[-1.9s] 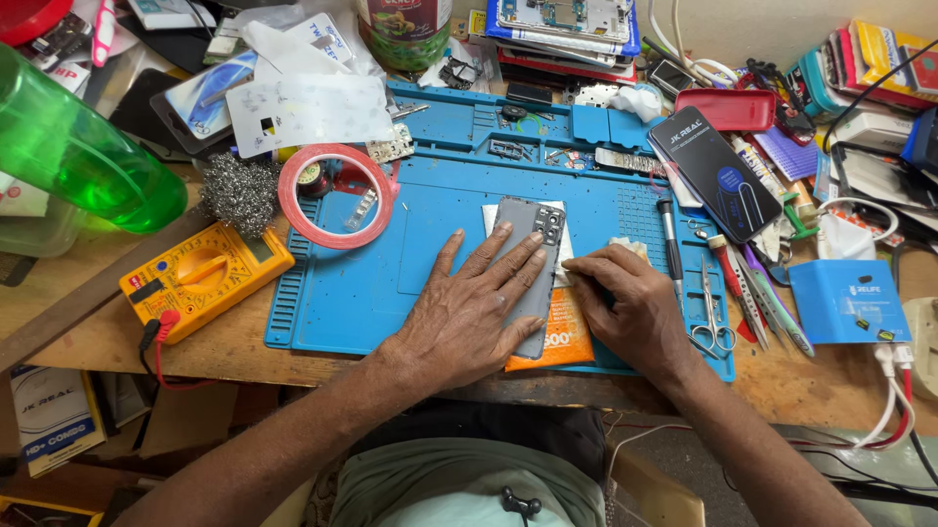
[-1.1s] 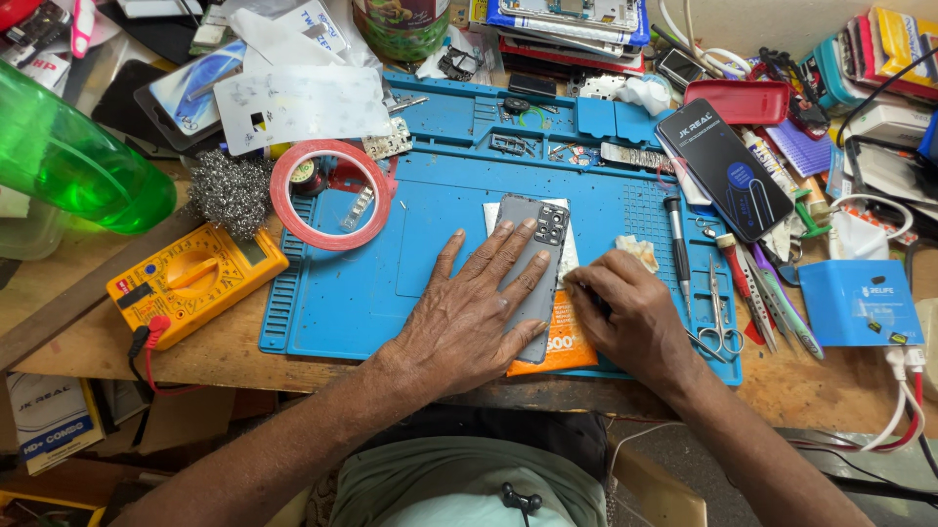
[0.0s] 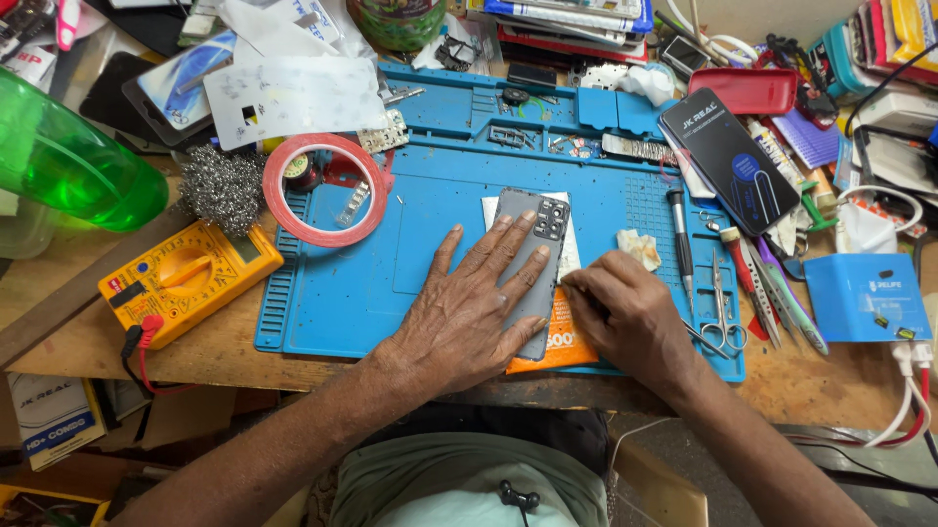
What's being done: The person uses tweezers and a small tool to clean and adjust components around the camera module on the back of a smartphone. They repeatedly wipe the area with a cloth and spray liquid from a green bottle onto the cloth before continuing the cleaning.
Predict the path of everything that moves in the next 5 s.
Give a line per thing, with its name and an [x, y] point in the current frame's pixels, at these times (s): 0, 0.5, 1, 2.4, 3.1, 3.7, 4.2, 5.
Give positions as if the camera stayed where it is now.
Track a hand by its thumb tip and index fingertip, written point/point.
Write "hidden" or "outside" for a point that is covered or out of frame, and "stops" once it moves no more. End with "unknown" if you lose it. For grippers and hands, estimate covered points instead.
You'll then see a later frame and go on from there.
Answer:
right hand: [567, 294]/[570, 284] [567, 292]/[569, 282] [573, 288]/[577, 275] [569, 310]/[571, 297] [571, 298]/[576, 286] [568, 297]/[571, 283] [571, 268]/[576, 266] [570, 271]/[577, 272]

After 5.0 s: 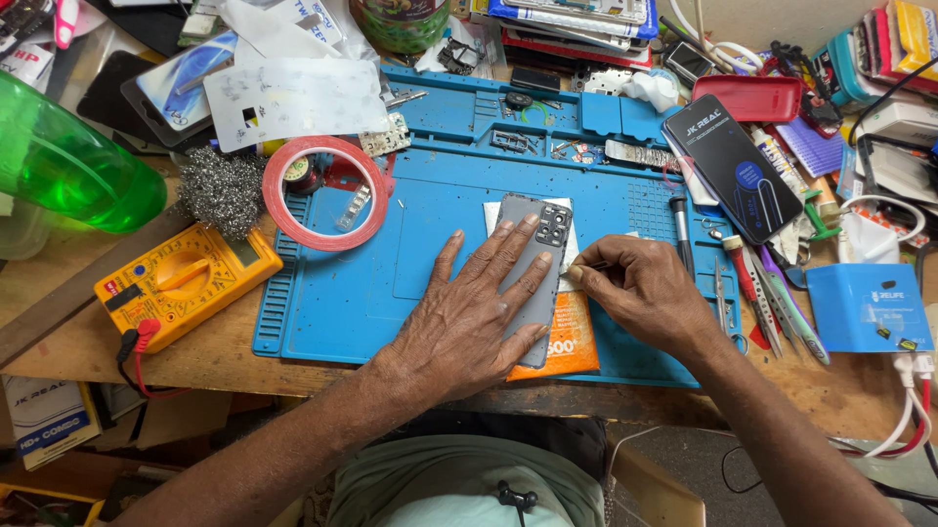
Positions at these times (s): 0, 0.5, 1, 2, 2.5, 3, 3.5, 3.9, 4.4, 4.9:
small flat metal blade: [567, 274] [565, 274] [622, 233] [630, 224] stops
crumpled stained cloth: hidden hidden [627, 257] [564, 309] [559, 265] [576, 330] [556, 260] [565, 303] [564, 274] [561, 246]
left hand: [540, 331]/[541, 258] [537, 330]/[541, 259] [537, 333]/[547, 270] [541, 347]/[539, 269] [538, 342]/[535, 263] [539, 347]/[540, 262] [539, 344]/[538, 261] [537, 343]/[537, 259] [538, 348]/[538, 267] [536, 352]/[535, 264]
right hand: [573, 274]/[580, 274] [573, 274]/[578, 274] [639, 250]/[632, 210] [569, 317]/[575, 314] [566, 287]/[572, 284] [575, 319]/[578, 313] [564, 284]/[571, 281] [565, 287]/[571, 283] [562, 284]/[571, 281] [572, 258]/[576, 254]

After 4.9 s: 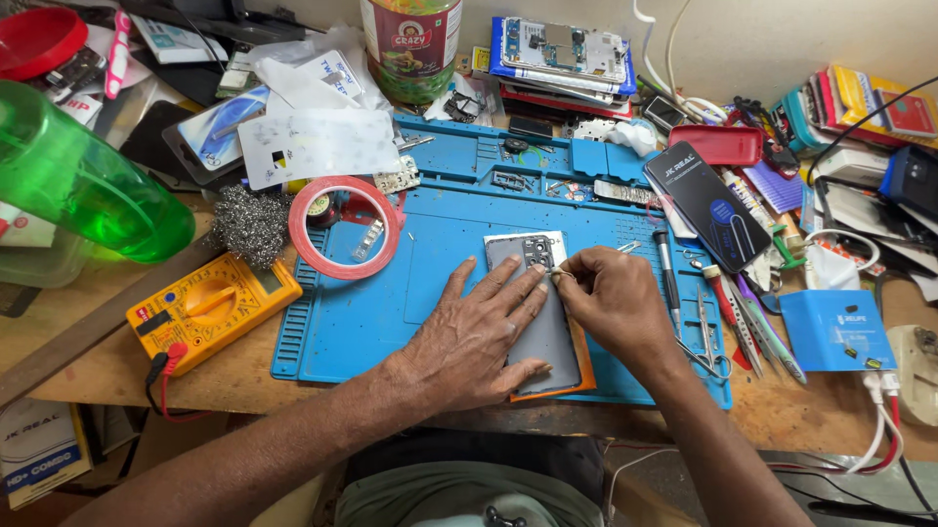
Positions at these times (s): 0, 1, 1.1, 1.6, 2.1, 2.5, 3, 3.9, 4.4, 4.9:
grey phone back cover: [532, 315] [536, 331] [535, 319] [535, 319] [543, 325] [544, 329] [545, 327] [546, 326] [545, 328] [541, 317]
crumpled stained cloth: [557, 272] [625, 236] stops
metal tweezers: [693, 356] [693, 356] [693, 356] [627, 390] [665, 358] [660, 326] [618, 315] [614, 312] [638, 292] [643, 371]
left hand: [541, 369]/[538, 288] [521, 340]/[530, 286] [512, 308]/[518, 265] [586, 370]/[591, 352] [528, 339]/[546, 281] [530, 348]/[546, 293] [533, 345]/[548, 291] [533, 346]/[549, 292] [533, 348]/[549, 294] [562, 341]/[553, 344]
right hand: [570, 283]/[573, 279] [670, 256]/[669, 216] [668, 295]/[665, 264] [633, 406]/[625, 385] [652, 332]/[640, 302] [613, 315]/[609, 295] [580, 310]/[577, 290] [573, 306]/[569, 287] [593, 282]/[588, 269] [583, 368]/[577, 347]

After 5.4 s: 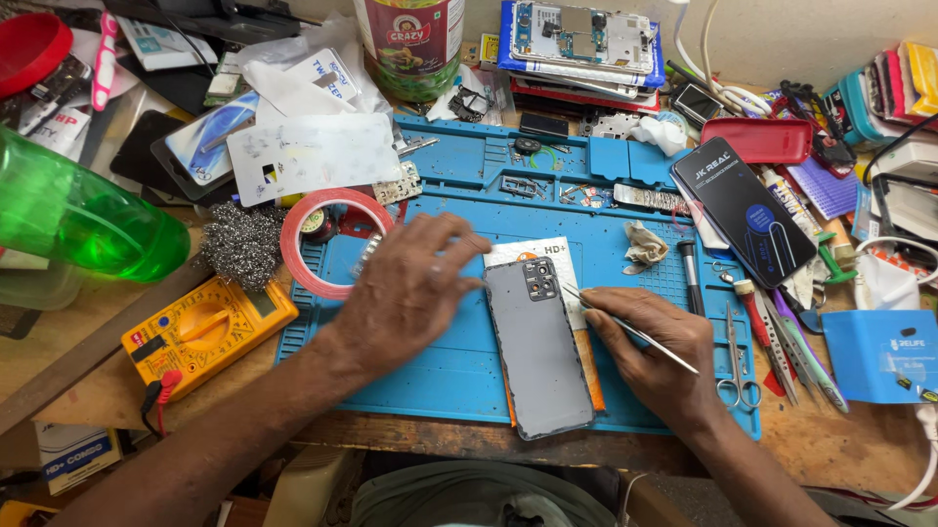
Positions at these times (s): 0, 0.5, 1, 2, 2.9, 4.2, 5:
metal tweezers: [633, 331] [615, 333] [611, 333] [619, 321] [619, 304] [614, 296] [658, 282]
left hand: [477, 290]/[483, 254] [529, 332]/[535, 290] [529, 332]/[537, 289] [531, 335]/[538, 288] [532, 334]/[537, 288] [533, 340]/[537, 291] [539, 248]/[548, 247]
right hand: [596, 315]/[593, 296] [571, 317]/[569, 294] [568, 314]/[561, 292] [574, 305]/[570, 286] [572, 291]/[567, 274] [567, 286]/[561, 272] [612, 267]/[612, 245]

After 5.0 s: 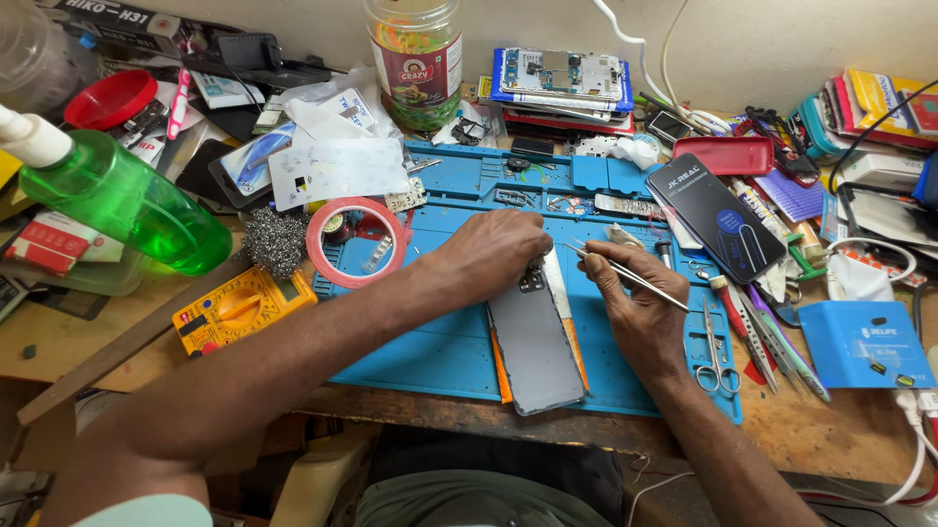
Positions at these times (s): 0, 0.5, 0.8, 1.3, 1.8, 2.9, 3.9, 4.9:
grey phone back cover: [532, 334] [549, 333] [558, 314] [547, 318] [543, 320] [549, 333] [545, 330] [540, 326]
metal tweezers: [630, 275] [615, 323] [564, 366] [594, 341] [580, 343] [607, 328] [593, 283] [568, 277]
left hand: [529, 253]/[538, 252] [529, 253]/[531, 246] [519, 246]/[519, 241] [473, 223]/[496, 215] [517, 250]/[518, 250] [497, 295]/[526, 270] [512, 350]/[529, 313] [507, 343]/[526, 310]
right hand: [590, 263]/[590, 246] [588, 308]/[580, 269] [539, 384]/[549, 329] [547, 368]/[572, 305] [543, 368]/[561, 311] [570, 338]/[584, 289] [570, 287]/[568, 266] [555, 286]/[553, 264]

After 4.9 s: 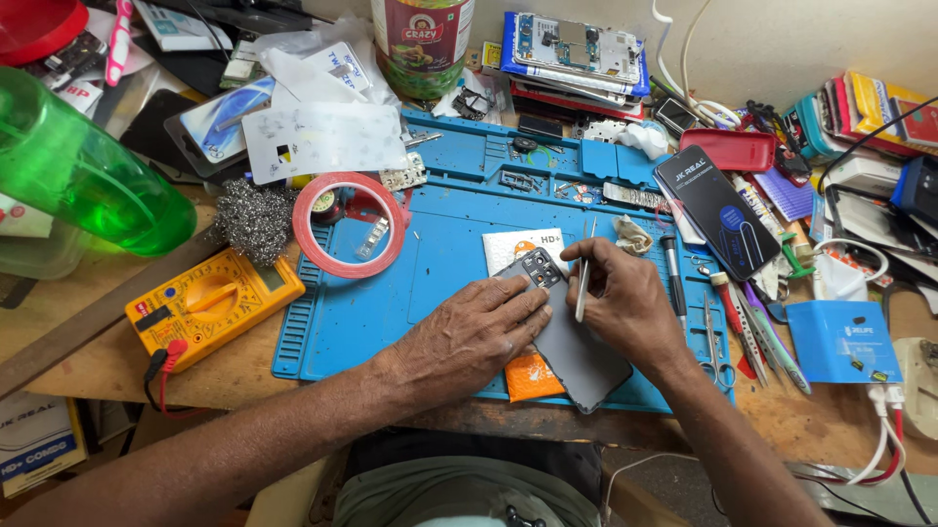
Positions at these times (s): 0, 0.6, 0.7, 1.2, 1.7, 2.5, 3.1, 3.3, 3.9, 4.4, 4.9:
grey phone back cover: [564, 329] [570, 333] [568, 339] [571, 312] [570, 331] [487, 265] [462, 257] [487, 295] [504, 308] [504, 308] [495, 309]
orange and white packet: [526, 322] [526, 322] [526, 322] [526, 322] [526, 322] [560, 347] [587, 327] [618, 370] stops
metal tweezers: [585, 274] [609, 286] [605, 290] [639, 287] [648, 317] [586, 339] [600, 305] [649, 315] [663, 510] [658, 408] [623, 399]
left hand: [525, 346]/[546, 310] [529, 352]/[546, 314] [534, 348]/[555, 308] [561, 271]/[557, 247] [506, 221]/[512, 209] [552, 241]/[560, 234] [534, 227]/[541, 220] [555, 268]/[565, 259] [579, 483]/[586, 479] [550, 358]/[578, 325] [540, 349]/[563, 321]
right hand: [570, 282]/[569, 258] [580, 304]/[588, 277] [575, 314]/[584, 277] [605, 280]/[615, 263] [602, 315]/[617, 303] [517, 408]/[573, 342] [559, 367]/[580, 296] [615, 354]/[631, 288] [683, 523]/[598, 497] [628, 391]/[629, 358] [595, 375]/[599, 355]

